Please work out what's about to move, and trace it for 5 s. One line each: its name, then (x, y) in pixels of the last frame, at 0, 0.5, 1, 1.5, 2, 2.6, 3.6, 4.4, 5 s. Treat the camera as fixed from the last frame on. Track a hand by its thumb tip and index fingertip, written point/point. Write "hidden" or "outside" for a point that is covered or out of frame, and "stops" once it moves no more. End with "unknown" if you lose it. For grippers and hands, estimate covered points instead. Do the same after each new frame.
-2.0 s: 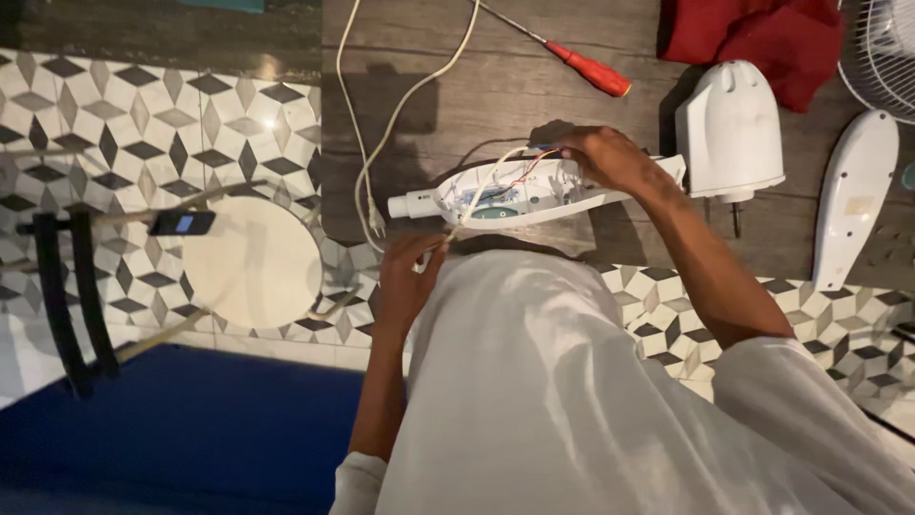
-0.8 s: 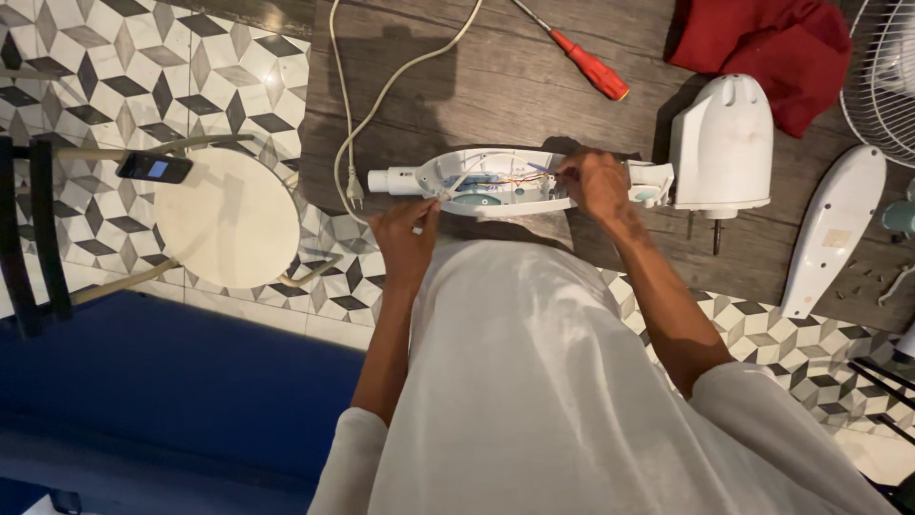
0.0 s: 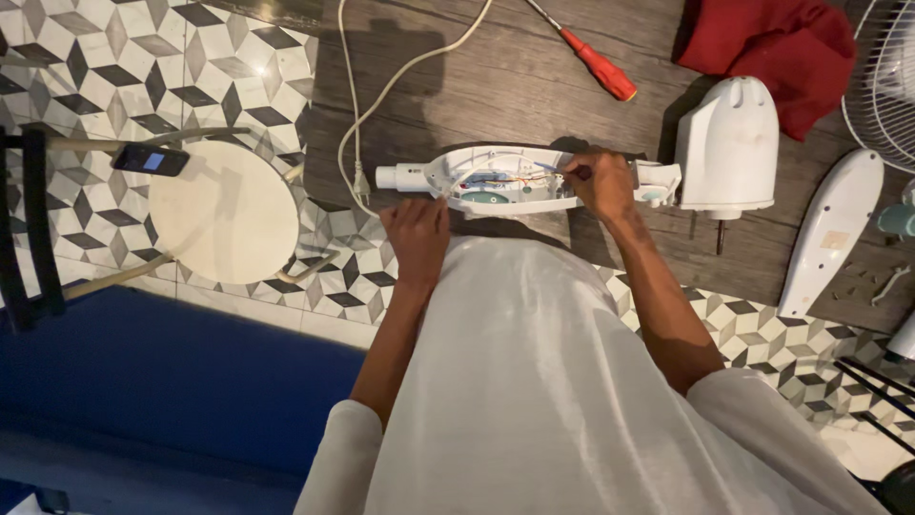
white power cord with plug: (375, 103) (372, 98) (366, 96) (371, 95) (377, 90) (381, 103) (397, 87) (428, 92) (428, 92)
left hand: (445, 208)/(442, 201) (448, 210)/(445, 216) (447, 219)/(443, 221) (443, 233)/(445, 223) (438, 228)/(444, 219) (445, 215)/(441, 222) (455, 210)/(447, 211) (576, 234)/(566, 231) (686, 309)/(677, 301)
right hand: (566, 176)/(567, 166) (544, 179)/(542, 143) (466, 222)/(454, 193) (468, 223)/(451, 198) (467, 212)/(455, 193) (456, 198)/(454, 191) (576, 193)/(574, 182) (597, 227)/(600, 217) (770, 334)/(776, 339)

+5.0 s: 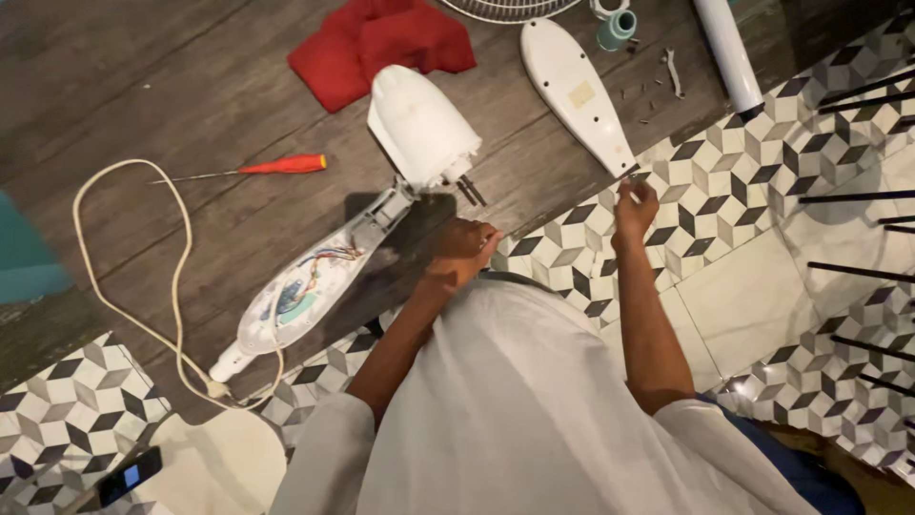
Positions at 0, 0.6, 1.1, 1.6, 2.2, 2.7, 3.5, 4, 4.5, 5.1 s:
white plastic cover panel: (578, 94) (571, 97) (583, 114) (560, 121) (478, 137) (441, 166) (433, 186) (436, 206) (439, 211) (382, 199)
left hand: (499, 237)/(492, 235) (530, 235)/(525, 232) (525, 230)/(522, 228) (501, 165)/(491, 149) (370, 140)/(359, 119) (326, 206)/(344, 186) (355, 216)/(284, 167) (376, 271)/(268, 198) (349, 277)/(246, 200) (328, 271)/(231, 229)
right hand: (625, 174)/(641, 170) (615, 165)/(622, 166) (624, 189)/(631, 186) (628, 192)/(632, 187) (595, 172)/(598, 161) (579, 161)/(573, 153) (581, 184)/(608, 177) (607, 206)/(634, 192) (627, 220)/(649, 207) (540, 169)/(528, 135)

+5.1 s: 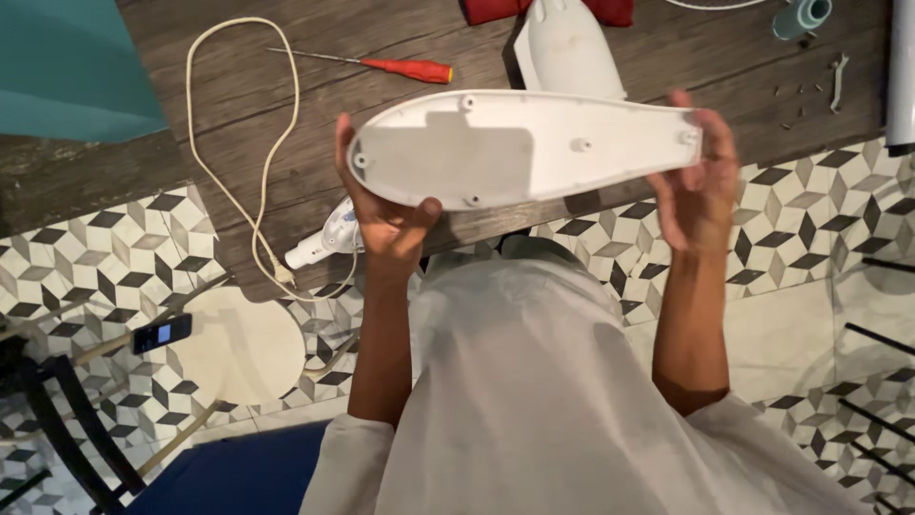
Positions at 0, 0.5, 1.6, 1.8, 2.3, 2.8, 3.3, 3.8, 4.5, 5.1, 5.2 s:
white plastic cover panel: (518, 147) (298, 197) (284, 182) (289, 189) (302, 205) (336, 178) (323, 181) (344, 171) (402, 148) (425, 160) (424, 161)
red-handled screwdriver: (377, 63) (377, 63) (425, 159) (390, 263) (382, 290) (397, 304) (473, 289) (479, 325) (456, 273) (406, 277) (377, 294)
left hand: (439, 209)/(347, 136) (247, 248)/(271, 164) (231, 196)/(299, 151) (233, 203)/(303, 159) (244, 216)/(323, 179) (307, 196)/(340, 194) (303, 206)/(314, 141) (320, 193)/(330, 128) (394, 151)/(410, 158) (447, 168)/(391, 113) (432, 158)/(412, 121)
right hand: (696, 161)/(692, 119) (457, 210)/(449, 201) (460, 191)/(444, 149) (440, 279)/(416, 245) (433, 304)/(410, 271) (459, 325)/(436, 281) (539, 315)/(512, 268) (545, 334)/(510, 296) (564, 336)/(567, 248) (557, 277)/(567, 258) (512, 295)/(527, 263)

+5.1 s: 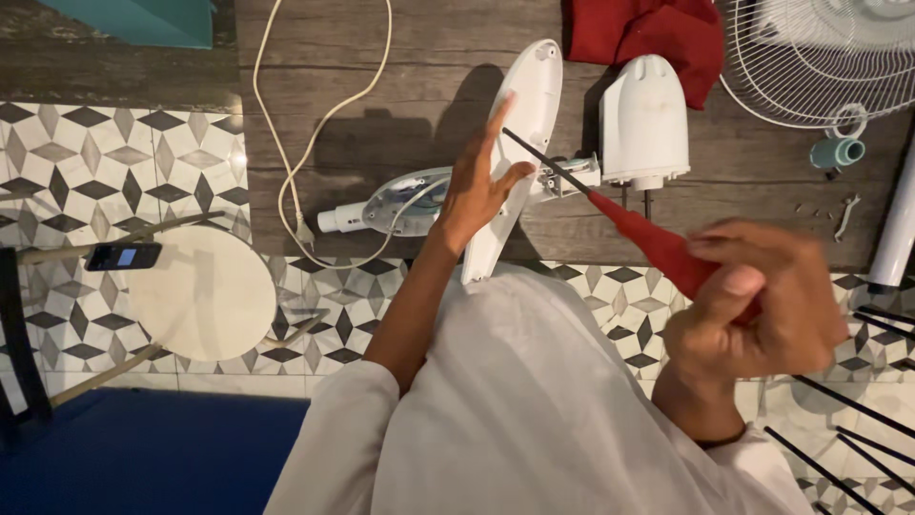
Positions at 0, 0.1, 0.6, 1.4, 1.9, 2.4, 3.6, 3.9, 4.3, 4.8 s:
white plastic cover panel: (518, 154) (512, 157) (501, 162) (498, 157) (494, 156) (490, 115) (505, 107) (510, 99) (514, 97) (518, 98)
red-handled screwdriver: (615, 212) (607, 211) (567, 200) (550, 218) (529, 195) (556, 77) (618, 45) (703, 96) (690, 133) (650, 147)
left hand: (533, 168)/(504, 103) (519, 156)/(517, 117) (483, 133)/(487, 126) (474, 127)/(478, 125) (471, 118)/(478, 117) (506, 89)/(485, 69) (507, 96)/(498, 63) (504, 92)/(500, 57) (505, 81)/(501, 46) (503, 81)/(492, 36)
right hand: (745, 246)/(708, 248) (722, 245)/(684, 240) (668, 260)/(618, 157) (591, 257)/(625, 195) (563, 265)/(593, 232) (574, 78)/(619, 66) (673, 57)/(750, 57) (813, 118)/(890, 135) (795, 162)/(860, 183) (744, 186)/(803, 211)

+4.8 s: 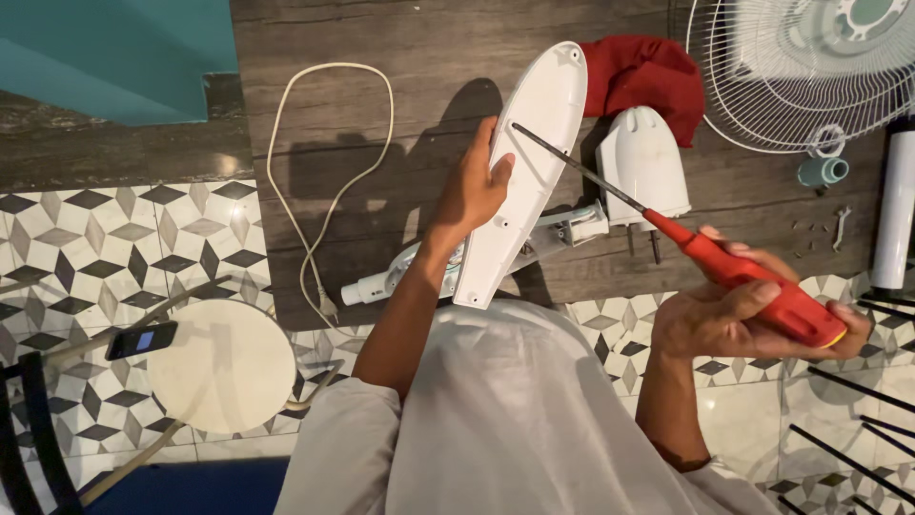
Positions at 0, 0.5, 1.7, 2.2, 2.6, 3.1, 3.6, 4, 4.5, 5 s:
white plastic cover panel: (526, 169) (507, 176) (493, 250) (464, 231) (467, 233) (460, 234) (459, 247) (473, 219) (467, 211) (466, 201)
red-handled screwdriver: (672, 230) (586, 276) (656, 267) (693, 295) (597, 302) (583, 309) (590, 341) (560, 334) (570, 328) (565, 303)
left hand: (511, 155)/(495, 113) (491, 163)/(478, 117) (472, 236)/(488, 184) (449, 212)/(437, 176) (450, 212)/(437, 176) (446, 215)/(436, 181) (444, 235)/(447, 193) (458, 200)/(458, 162) (449, 213)/(466, 165) (449, 190)/(464, 150)
right hand: (775, 275)/(838, 297) (614, 342)/(651, 318) (725, 303)/(716, 266) (738, 352)/(742, 321) (642, 355)/(644, 323) (634, 366)/(638, 334) (646, 405)/(649, 362) (601, 403)/(615, 360) (610, 395)/(623, 356) (607, 358)/(622, 325)

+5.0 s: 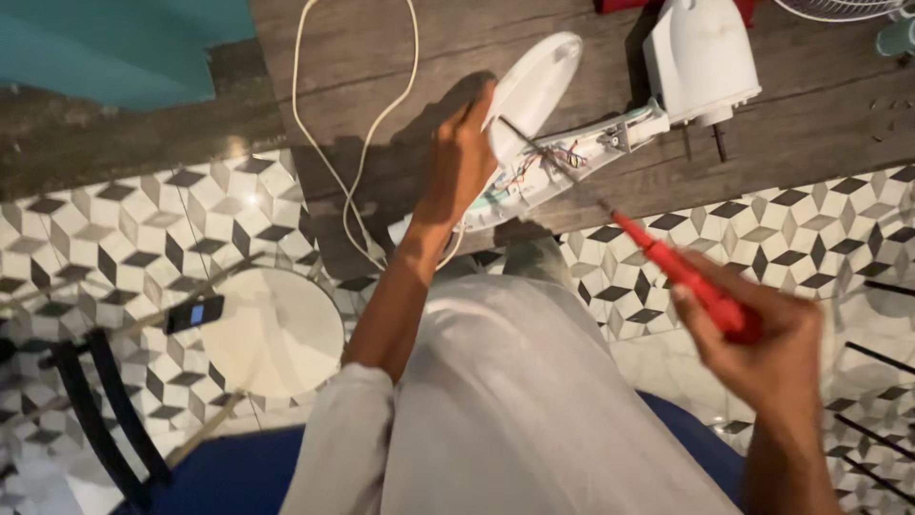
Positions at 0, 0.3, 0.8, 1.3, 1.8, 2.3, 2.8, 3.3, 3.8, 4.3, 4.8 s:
white plastic cover panel: (508, 129) (510, 115) (515, 117) (488, 104) (446, 89) stops
red-handled screwdriver: (629, 229) (630, 124) (574, 17) outside (611, 56) (568, 42) (543, 50) (545, 59) stops
small screw: hidden hidden hidden hidden (511, 60) (511, 62) (528, 44) (544, 72) (577, 105) (750, 116) (887, 156)
left hand: (479, 131)/(492, 82) (508, 87)/(499, 47) (535, 118)/(502, 48) (501, 85)/(481, 71) (454, 69)/(425, 36) (501, 74)/(510, 70) (519, 54)/(523, 45) (539, 82)/(539, 73) (562, 117)/(563, 110) (715, 123)/(716, 122) (849, 168)/(843, 164)
right hand: (676, 287)/(691, 249) (750, 115)/(753, 118) outside outside (685, 72)/(668, 84) (601, 71)/(595, 73) (548, 96)/(565, 81) (573, 87)/(590, 59) (578, 133)/(585, 105) (741, 126)/(760, 112) (871, 161)/(883, 158)

